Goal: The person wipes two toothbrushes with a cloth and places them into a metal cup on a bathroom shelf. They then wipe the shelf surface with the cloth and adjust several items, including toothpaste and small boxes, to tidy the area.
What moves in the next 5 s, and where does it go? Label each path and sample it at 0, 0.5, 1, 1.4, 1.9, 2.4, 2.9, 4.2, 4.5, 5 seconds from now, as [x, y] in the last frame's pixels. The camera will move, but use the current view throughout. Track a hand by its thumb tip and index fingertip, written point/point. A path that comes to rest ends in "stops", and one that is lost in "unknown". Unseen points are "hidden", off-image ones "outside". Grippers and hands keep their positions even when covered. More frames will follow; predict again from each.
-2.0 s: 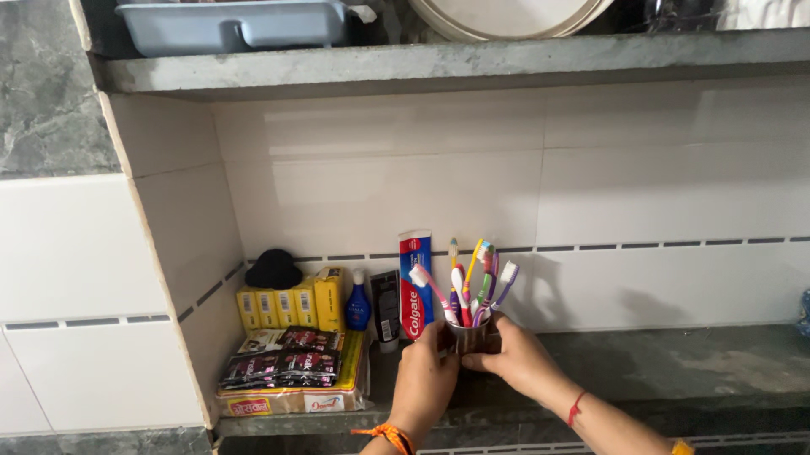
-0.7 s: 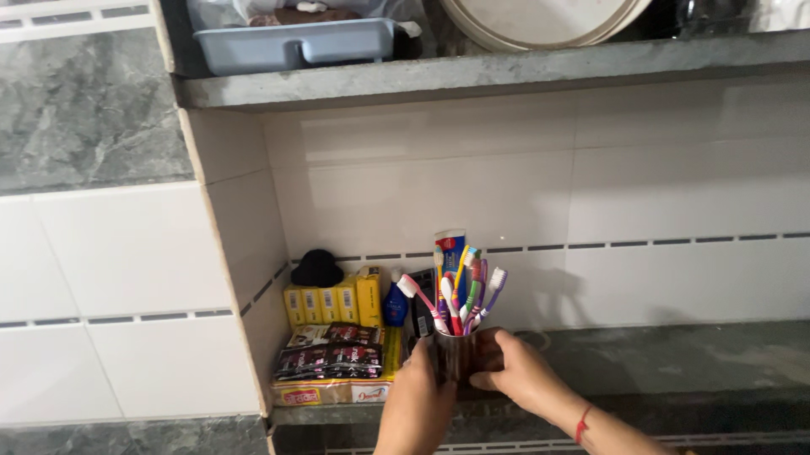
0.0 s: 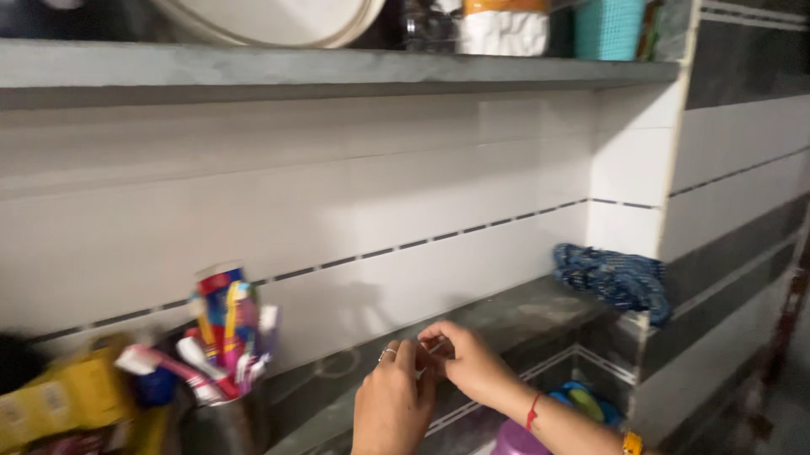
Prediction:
blue patterned cloth: [614, 279] [614, 279] [614, 279] [614, 279] [614, 279] [614, 279] [539, 277] [583, 192] [552, 266] [532, 150]
left hand: [429, 370]/[418, 356] [500, 312]/[503, 308] [489, 298]/[491, 298] [439, 320]/[436, 322] [431, 320]/[430, 322] [445, 312]/[446, 309] [548, 248]/[550, 241] [579, 200]/[590, 171] [567, 227]/[578, 198] [526, 173]/[533, 147]
right hand: [426, 358]/[420, 343] [542, 295]/[522, 283] [510, 290]/[502, 289] [461, 311]/[457, 311] [450, 312]/[447, 308] [482, 308]/[471, 286] [569, 271]/[552, 251] [595, 208]/[597, 181] [589, 262]/[579, 263] [537, 181]/[530, 161]

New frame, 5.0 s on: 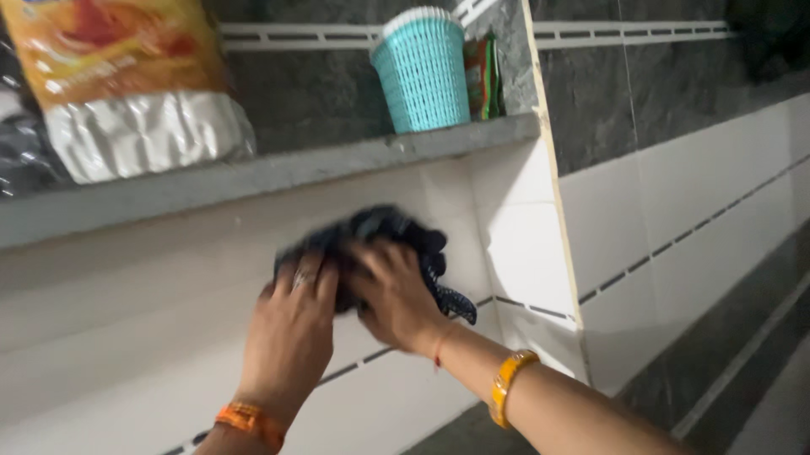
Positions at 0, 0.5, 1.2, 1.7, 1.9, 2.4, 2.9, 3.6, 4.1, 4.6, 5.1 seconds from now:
blue patterned cloth: [373, 253] [518, 419] [483, 391] [498, 387] [494, 387] [487, 404] [501, 382] [487, 379] [512, 418] stops
left hand: [321, 311]/[329, 268] [477, 446]/[472, 439] [466, 406]/[470, 366] [474, 395]/[482, 365] [488, 396]/[493, 374] [475, 368]/[483, 348] [467, 365]/[481, 345] [476, 390]/[474, 361] [261, 421]/[242, 327] unknown
right hand: [363, 308]/[347, 281] [514, 425]/[500, 416] [492, 433]/[488, 383] [511, 413]/[491, 387] [523, 434]/[514, 397] [492, 381]/[486, 375] [483, 447]/[502, 428] [490, 403]/[483, 358] [286, 428]/[261, 330] unknown

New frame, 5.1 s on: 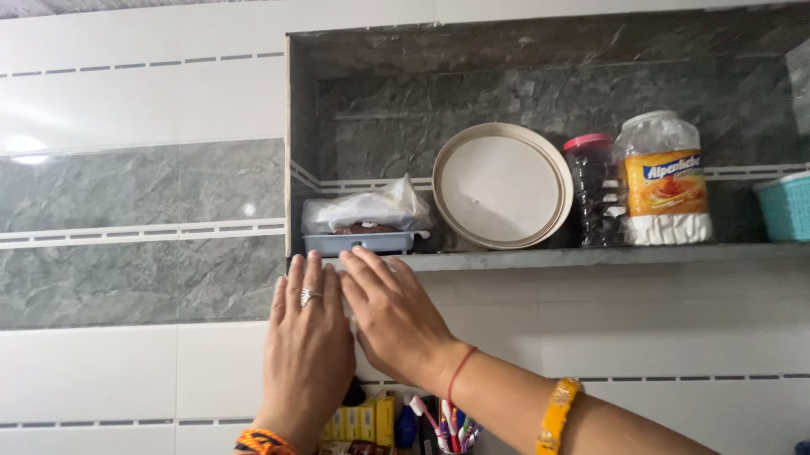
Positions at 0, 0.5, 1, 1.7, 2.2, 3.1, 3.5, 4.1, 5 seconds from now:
left hand: [336, 320]/[326, 262] [311, 281]/[300, 235] [319, 292]/[310, 241] [478, 294]/[469, 246] [651, 291]/[638, 241] outside outside [577, 289]/[571, 234] [365, 433]/[347, 363]
right hand: [358, 307]/[345, 271] [332, 276]/[319, 235] [357, 276]/[343, 242] [535, 286]/[517, 249] [711, 283]/[688, 241] outside outside [619, 276]/[602, 235] [404, 436]/[390, 385]

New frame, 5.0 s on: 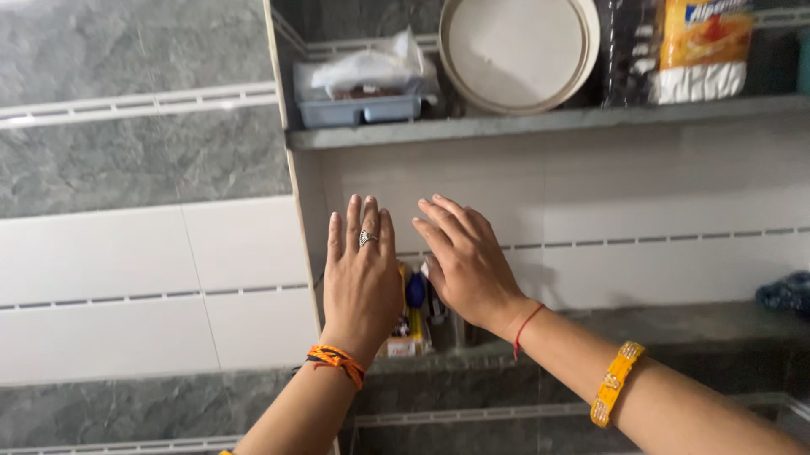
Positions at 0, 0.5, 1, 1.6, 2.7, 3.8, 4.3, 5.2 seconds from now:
left hand: [397, 260]/[377, 208] [394, 316]/[377, 270] [439, 334]/[430, 285] [606, 345]/[603, 297] outside/[803, 411] outside/[616, 437] outside outside
right hand: [430, 259]/[417, 221] [431, 319]/[417, 288] [469, 332]/[456, 299] [637, 329]/[621, 293] outside outside/[645, 442] outside outside

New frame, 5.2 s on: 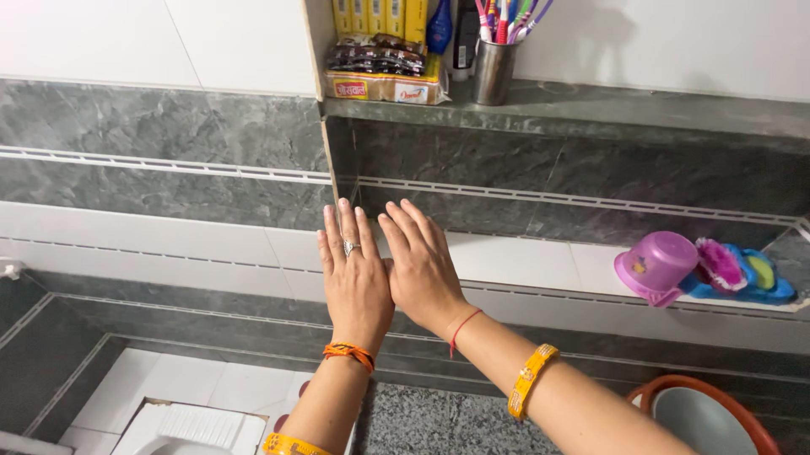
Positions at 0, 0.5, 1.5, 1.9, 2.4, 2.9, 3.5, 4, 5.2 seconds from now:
metal cup with toothbrushes: [494, 72] [494, 72] [494, 72] [494, 72] [494, 72] [511, 78] [496, 82] [489, 71] [489, 71]
bunch of dark sachets: [377, 56] [377, 56] [377, 56] [377, 56] [377, 56] [377, 56] [377, 56] [377, 56] [401, 58]
left hand: [381, 254]/[355, 207] [373, 210]/[356, 162] [389, 70]/outside [463, 45]/outside [506, 4]/outside [510, 62]/[469, 15] [506, 77]/[466, 29] [474, 65]/[459, 17] [387, 65]/[383, 59]
right hand: [391, 257]/[384, 216] [383, 212]/[377, 175] [427, 62]/[413, 3] [495, 46]/outside [643, 23]/outside [530, 100]/[539, 65] [500, 88]/[508, 76] [505, 97]/[519, 75] [402, 72]/[423, 50]

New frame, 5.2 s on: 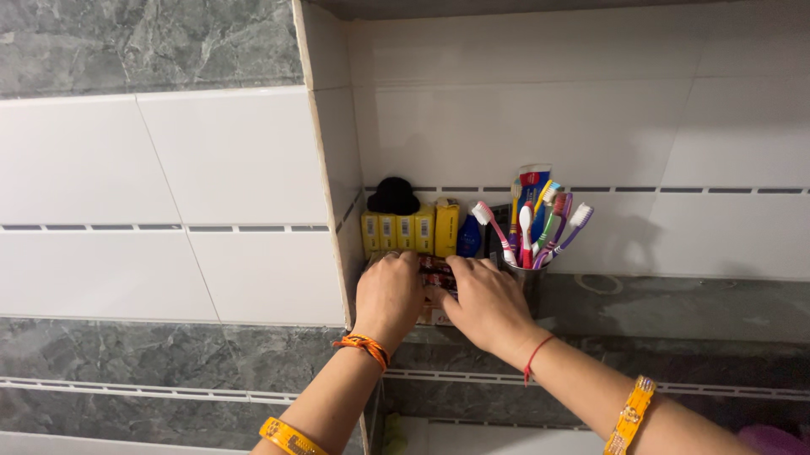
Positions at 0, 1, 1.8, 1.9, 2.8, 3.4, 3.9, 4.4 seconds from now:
bunch of dark sachets: [430, 274] [429, 275] [426, 276] [423, 276] [391, 269] [389, 265] [396, 275] [411, 274]
left hand: [414, 278]/[409, 271] [385, 271]/[385, 236] [410, 286]/[405, 281] [408, 286]/[406, 284] [386, 298]/[387, 296] [389, 298]/[388, 296] [463, 313]/[436, 259] [458, 309]/[424, 253]
right hand: [434, 293]/[454, 262] [465, 287]/[461, 250] [459, 304]/[454, 279] [455, 302]/[451, 285] [413, 270]/[407, 246] [409, 263]/[405, 236] [473, 285]/[473, 248] [462, 285]/[463, 249]

